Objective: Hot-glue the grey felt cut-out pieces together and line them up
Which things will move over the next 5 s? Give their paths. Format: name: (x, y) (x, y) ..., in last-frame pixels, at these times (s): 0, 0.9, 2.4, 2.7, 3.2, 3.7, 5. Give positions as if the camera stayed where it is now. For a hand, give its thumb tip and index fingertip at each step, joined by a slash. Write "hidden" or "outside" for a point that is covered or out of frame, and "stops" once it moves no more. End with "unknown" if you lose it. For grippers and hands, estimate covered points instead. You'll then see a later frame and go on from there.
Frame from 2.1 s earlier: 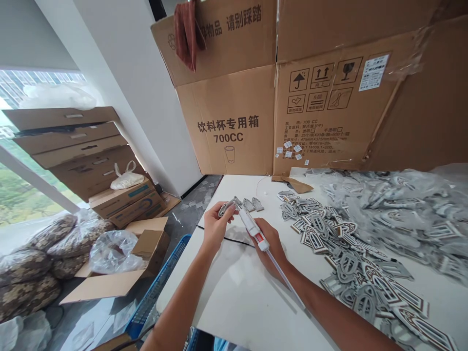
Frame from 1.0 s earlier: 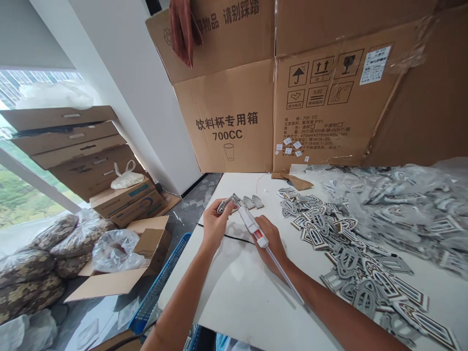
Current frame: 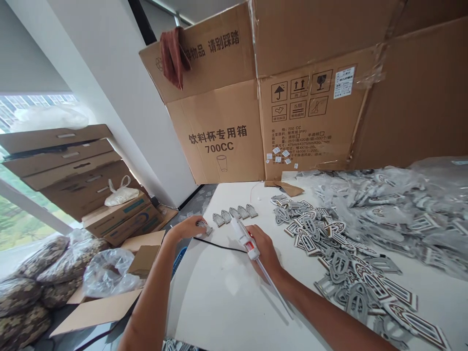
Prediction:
white hot glue gun: (245, 239) (253, 244) (252, 244) (245, 282) (274, 237) (268, 228) (264, 227)
grey felt cut-out piece: (205, 228) (232, 204) hidden hidden hidden hidden hidden
grey felt cut-out piece: hidden hidden hidden hidden (257, 219) (247, 234) (247, 226)
left hand: (205, 230)/(205, 225) (240, 212)/(235, 199) (189, 213)/(186, 213) (288, 241)/(293, 228) (264, 218)/(262, 216) (237, 229)/(248, 231) (244, 229)/(248, 226)
right hand: (249, 243)/(244, 241) (253, 242)/(248, 240) (248, 241)/(247, 242) (238, 261)/(232, 254) (262, 227)/(256, 227) (251, 227)/(248, 224) (254, 227)/(251, 224)

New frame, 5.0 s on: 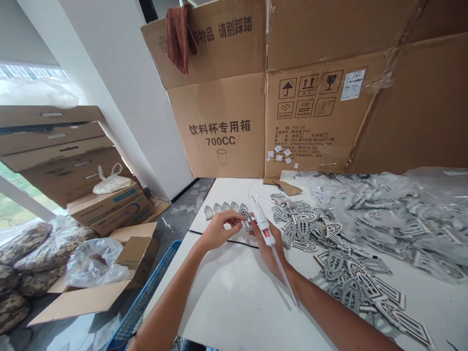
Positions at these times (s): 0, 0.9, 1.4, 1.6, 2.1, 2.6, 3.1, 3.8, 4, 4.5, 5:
white hot glue gun: (263, 224) (262, 224) (262, 225) (260, 226) (252, 229) stops
grey felt cut-out piece: (246, 222) (244, 225) (242, 220) (239, 221) (231, 205) (229, 205) (229, 205) (229, 207) (229, 207) (230, 206) (222, 201)
left hand: (243, 224)/(247, 222) (249, 225)/(248, 227) (249, 225)/(248, 212) (248, 224)/(243, 221) (233, 206)/(231, 207) (233, 207)/(229, 207) (233, 207)/(229, 209) (234, 207)/(229, 209) (234, 207)/(229, 209) (234, 207)/(229, 207) (225, 202)/(223, 196)
right hand: (253, 223)/(250, 220) (253, 223)/(250, 224) (253, 223)/(249, 219) (251, 224)/(250, 224) (249, 232)/(248, 235) (250, 230)/(251, 235) (250, 230)/(250, 236) (252, 232)/(250, 237) (252, 232)/(250, 237) (251, 229)/(250, 233) (250, 233)/(245, 226)

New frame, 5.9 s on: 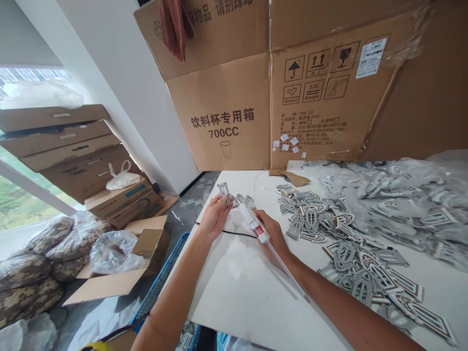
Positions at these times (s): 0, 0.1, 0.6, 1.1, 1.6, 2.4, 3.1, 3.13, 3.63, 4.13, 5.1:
white hot glue gun: (254, 222) (254, 222) (254, 224) (254, 222) (255, 222) (255, 222) (257, 222) (259, 223) (288, 211) stops
grey felt cut-out piece: (224, 192) (223, 192) (225, 196) (230, 198) (232, 198) (232, 198) (229, 196) (228, 196) (234, 198) (258, 194) (244, 198)
left hand: (229, 196)/(226, 194) (230, 196)/(226, 193) (231, 196)/(221, 196) (236, 199)/(229, 196) (238, 199)/(230, 198) (238, 199)/(230, 198) (234, 197)/(226, 195) (234, 197)/(226, 195) (242, 202)/(234, 195) (270, 198)/(263, 199) (235, 200)/(234, 192)
right hand: (255, 228)/(250, 217) (255, 228)/(250, 216) (255, 228)/(250, 216) (254, 226)/(251, 223) (256, 226)/(258, 231) (254, 225)/(255, 229) (254, 224)/(252, 224) (255, 223)/(254, 224) (274, 204)/(269, 211) (273, 203)/(271, 216) (272, 204)/(271, 217)

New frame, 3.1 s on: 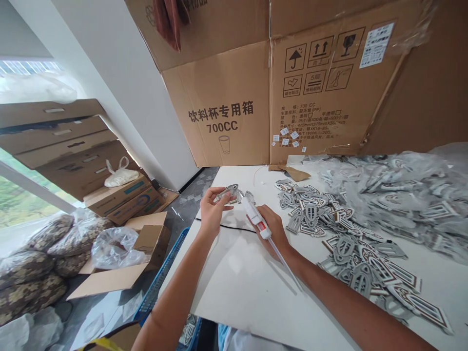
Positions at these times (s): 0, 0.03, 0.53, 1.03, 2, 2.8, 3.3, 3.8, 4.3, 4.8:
white hot glue gun: (256, 217) (258, 218) (287, 206) (284, 204) (285, 204) (257, 238) (276, 206) stops
grey felt cut-out piece: (227, 191) (227, 191) (233, 193) (257, 189) (243, 193) stops
grey felt cut-out piece: hidden hidden hidden hidden hidden hidden (248, 203) (255, 217) stops
left hand: (233, 192)/(225, 191) (233, 192)/(225, 190) (241, 198)/(232, 190) (269, 193)/(262, 194) (234, 195)/(233, 188) unknown
right hand: (253, 219)/(252, 219) (254, 218)/(253, 220) (273, 199)/(269, 206) (272, 198)/(270, 211) (272, 199)/(270, 212) (250, 227)/(253, 229) (263, 205)/(261, 203) (259, 207)/(257, 206) stops

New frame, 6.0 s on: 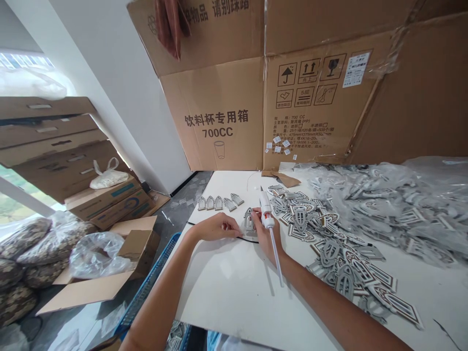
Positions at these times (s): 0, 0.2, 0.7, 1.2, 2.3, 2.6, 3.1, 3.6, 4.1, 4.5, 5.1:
white hot glue gun: (266, 210) (267, 209) (266, 210) (263, 210) (274, 210) (266, 213) (247, 222) stops
grey felt cut-out piece: (249, 221) (249, 220) (247, 220) (248, 219) (252, 214) (240, 202) (231, 193) stops
left hand: (242, 235)/(241, 239) (242, 224)/(241, 228) (241, 217)/(242, 218) (251, 218)/(252, 220) (254, 219)/(250, 210) (245, 206)/(240, 206) (235, 199)/(231, 197) (237, 202)/(235, 198) (237, 202)/(235, 199) (238, 203)/(235, 200) (236, 201)/(234, 196)
right hand: (253, 211)/(252, 211) (254, 212)/(253, 211) (252, 212)/(252, 213) (252, 213)/(251, 213) (258, 208)/(256, 210) (255, 211)/(255, 211) (249, 228)/(242, 223) (250, 227)/(244, 223) (248, 224)/(249, 227) (250, 227)/(252, 230) (249, 222)/(244, 216)

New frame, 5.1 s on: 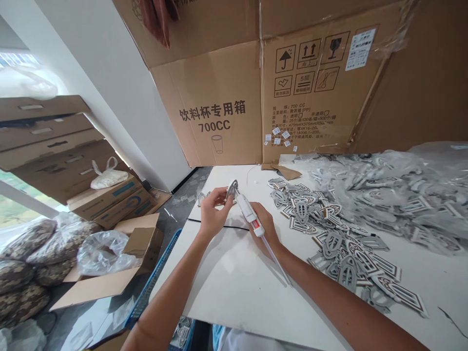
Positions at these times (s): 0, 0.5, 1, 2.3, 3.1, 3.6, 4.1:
grey felt cut-out piece: (232, 190) (221, 196) (222, 186) (224, 192) stops
right hand: (249, 217)/(243, 211) (247, 217)/(242, 208) (250, 218)/(244, 212) (245, 218)/(247, 222) (249, 221)/(251, 224) (250, 221)/(251, 224) (248, 219)/(247, 222)

